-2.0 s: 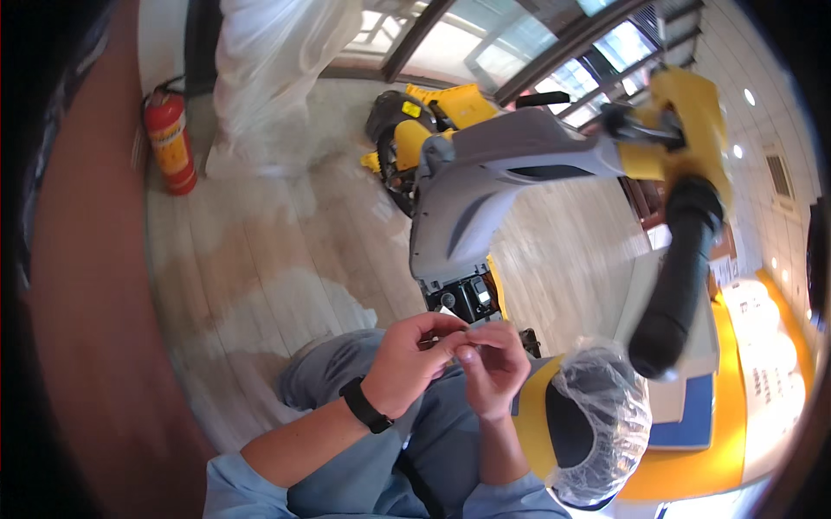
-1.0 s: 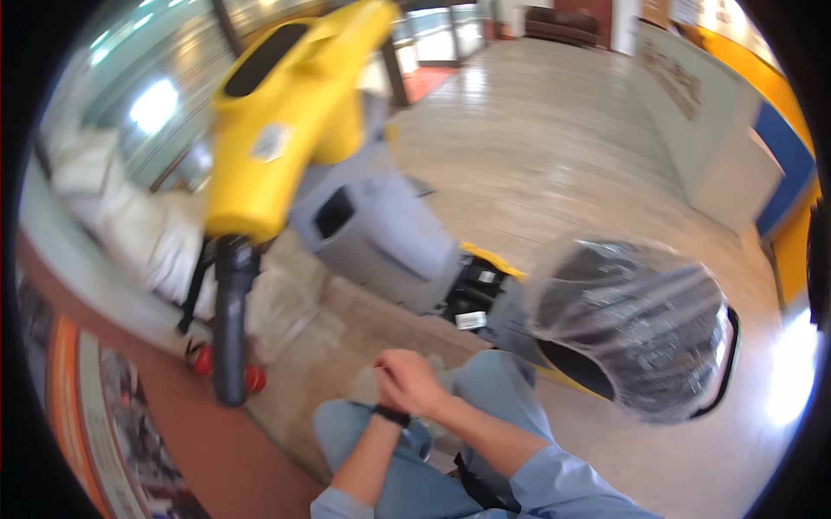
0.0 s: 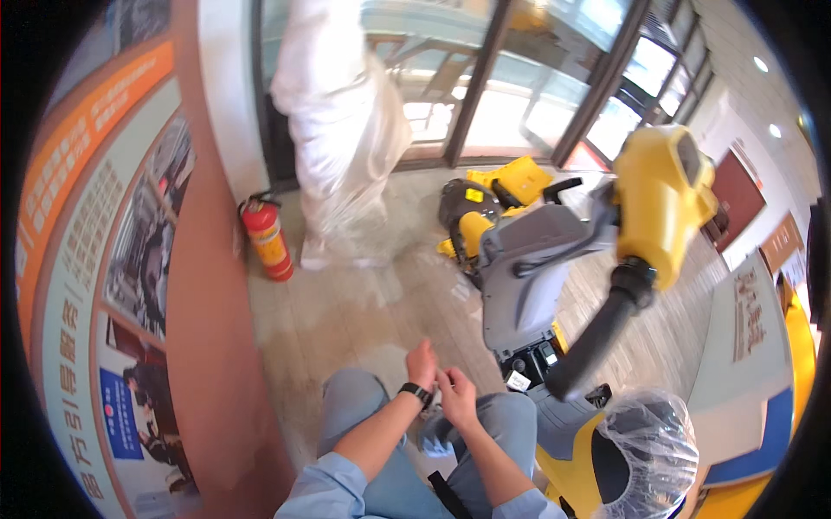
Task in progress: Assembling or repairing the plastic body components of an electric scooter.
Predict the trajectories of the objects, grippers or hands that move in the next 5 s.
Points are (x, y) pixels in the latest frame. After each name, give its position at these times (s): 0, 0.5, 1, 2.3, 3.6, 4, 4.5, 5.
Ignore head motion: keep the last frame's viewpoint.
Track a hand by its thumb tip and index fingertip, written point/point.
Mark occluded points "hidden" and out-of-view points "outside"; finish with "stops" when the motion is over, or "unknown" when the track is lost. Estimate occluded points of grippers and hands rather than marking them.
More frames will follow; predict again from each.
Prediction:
long yellow plastic side trim panel: (447, 248) (447, 248) (447, 248) (447, 248) (397, 271) (390, 272) (438, 264) (453, 292)
left hand: (423, 338)/(424, 356) (385, 343)/(383, 361) (412, 348)/(402, 349) (375, 355)/(369, 361) (364, 363)/(361, 371) (363, 349)/(359, 349) (422, 290)/(424, 299) (458, 308)/(444, 311)
right hand: (439, 374)/(439, 376) (406, 418)/(401, 411) (405, 362)/(405, 358) (437, 262)/(447, 253) (413, 318)/(413, 319) (440, 327)/(439, 327) (519, 341)/(519, 329) (497, 398)/(500, 381)

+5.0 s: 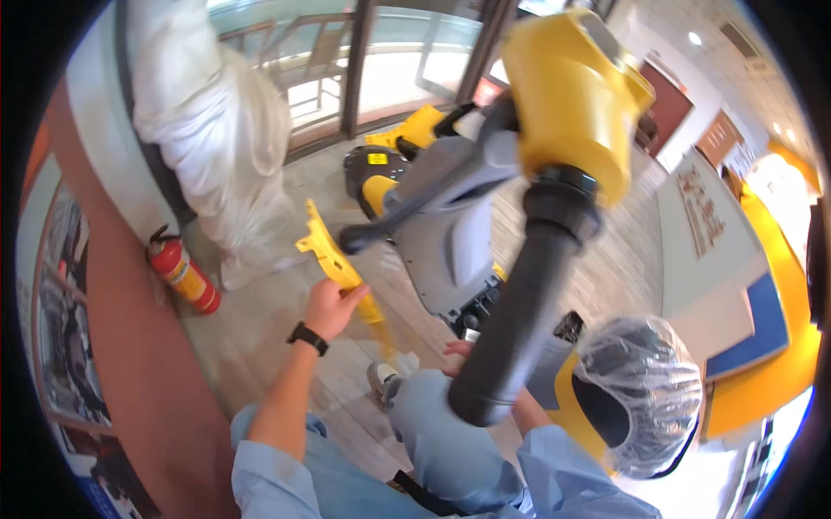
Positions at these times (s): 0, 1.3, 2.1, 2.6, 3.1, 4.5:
long yellow plastic side trim panel: (345, 276) (425, 349) (431, 345) (440, 341) stops
left hand: (367, 289)/(355, 296) (401, 334)/(407, 345) (422, 343)/(418, 348) (438, 340)/(432, 344) (432, 327)/(427, 334) (437, 327)/(432, 331)
right hand: (449, 371)/(447, 351) (467, 382)/(466, 383) (474, 397)/(482, 406) (467, 379)/(461, 379) (463, 367)/(461, 366) (463, 356)/(455, 358)

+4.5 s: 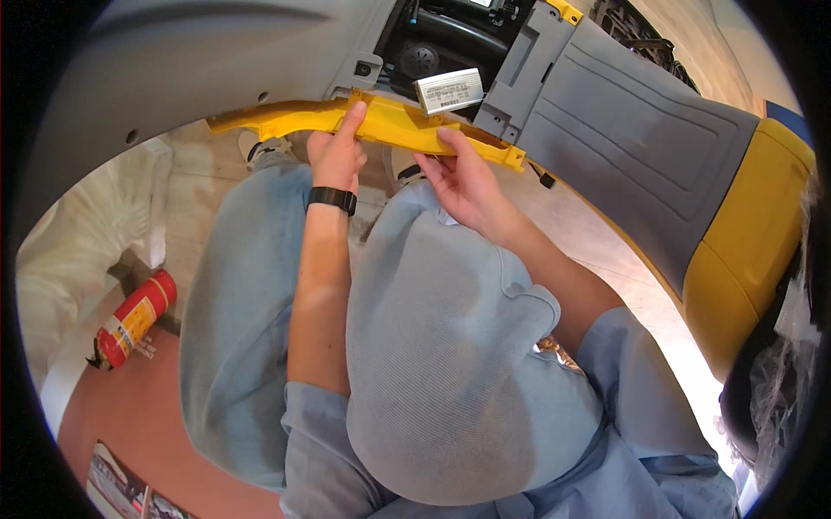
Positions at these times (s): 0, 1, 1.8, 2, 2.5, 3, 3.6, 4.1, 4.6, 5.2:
long yellow plastic side trim panel: (383, 123) (366, 122) (369, 123) (371, 120) (378, 125) (388, 136) (388, 133) (380, 135) (391, 133) (396, 131)
left hand: (359, 105)/(357, 115) (339, 108)/(338, 116) (329, 108)/(322, 116) (336, 104)/(328, 107) (351, 109)/(337, 110) (363, 130)/(345, 122) (375, 128)/(370, 121) (375, 126)/(371, 116) (388, 119)/(378, 111) (386, 110)/(381, 105)
right hand: (443, 131)/(433, 136) (426, 131)/(417, 134) (405, 124)/(402, 126) (410, 118)/(405, 120) (415, 125)/(411, 129) (439, 136)/(424, 130) (445, 139)/(427, 130) (441, 135)/(424, 128) (446, 133)/(427, 129) (447, 126)/(433, 122)

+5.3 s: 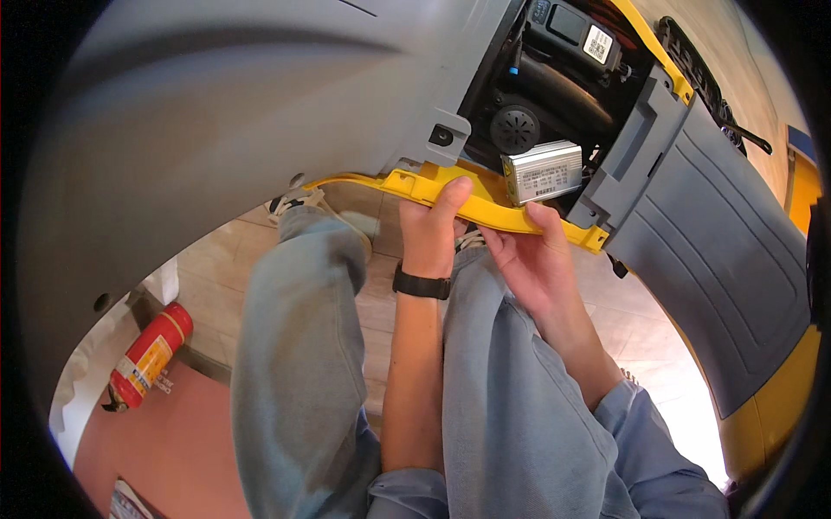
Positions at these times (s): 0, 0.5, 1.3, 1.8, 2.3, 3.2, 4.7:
long yellow plastic side trim panel: (470, 201) (457, 198) (456, 193) (473, 198) (471, 201) (474, 201) (452, 200)
left hand: (461, 183)/(453, 170) (444, 193)/(449, 170) (447, 189)/(445, 166) (473, 177)/(464, 162) (465, 185)/(456, 172) (463, 189)/(454, 171) (423, 186)/(416, 165)
right hand: (532, 204)/(511, 190) (514, 219)/(499, 195) (517, 212)/(500, 191) (549, 197)/(505, 196) (553, 192)/(552, 145) (555, 204)/(550, 153) (505, 214)/(491, 190)

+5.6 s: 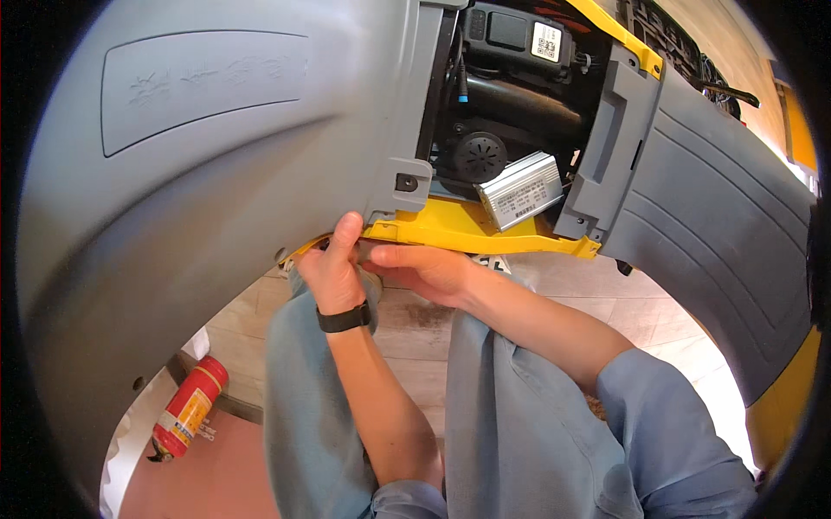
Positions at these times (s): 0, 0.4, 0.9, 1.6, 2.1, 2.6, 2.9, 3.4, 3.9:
long yellow plastic side trim panel: (441, 230) (449, 226) (439, 218) (388, 196) (388, 196) (388, 196) (388, 196) (409, 203) (411, 217)
left hand: (346, 212)/(325, 211) (334, 219)/(339, 242) (332, 208)/(335, 248) (351, 358)/(369, 349) (331, 365)/(338, 348) (463, 245)/(440, 205) (363, 237)/(366, 201) (281, 191)/(301, 161) (267, 178)/(282, 160)
right hand: (380, 259)/(357, 230) (380, 252)/(359, 226) (434, 331)/(434, 321) (484, 430)/(474, 396) (425, 380)/(428, 350) (351, 267)/(351, 260) (316, 334)/(324, 328) (357, 224)/(355, 229) (353, 216)/(360, 219)

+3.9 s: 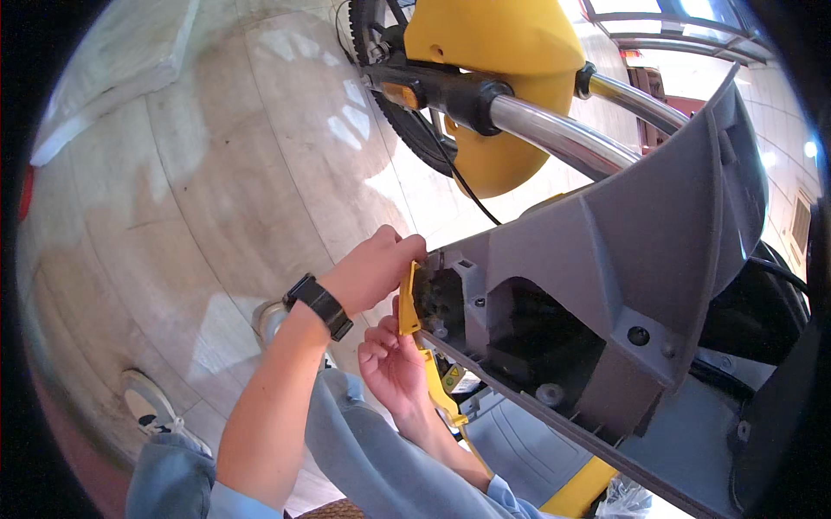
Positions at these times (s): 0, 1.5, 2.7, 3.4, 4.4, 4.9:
left hand: (422, 257)/(420, 251) (430, 243)/(424, 247) (442, 233)/(433, 247) (416, 255)/(423, 248) (421, 243)/(426, 242) (419, 247)/(425, 246)
right hand: (420, 332)/(399, 329) (348, 383)/(369, 378) (340, 365)/(337, 351) (369, 394)/(367, 385) (399, 432)/(403, 432) (406, 394)/(408, 395)

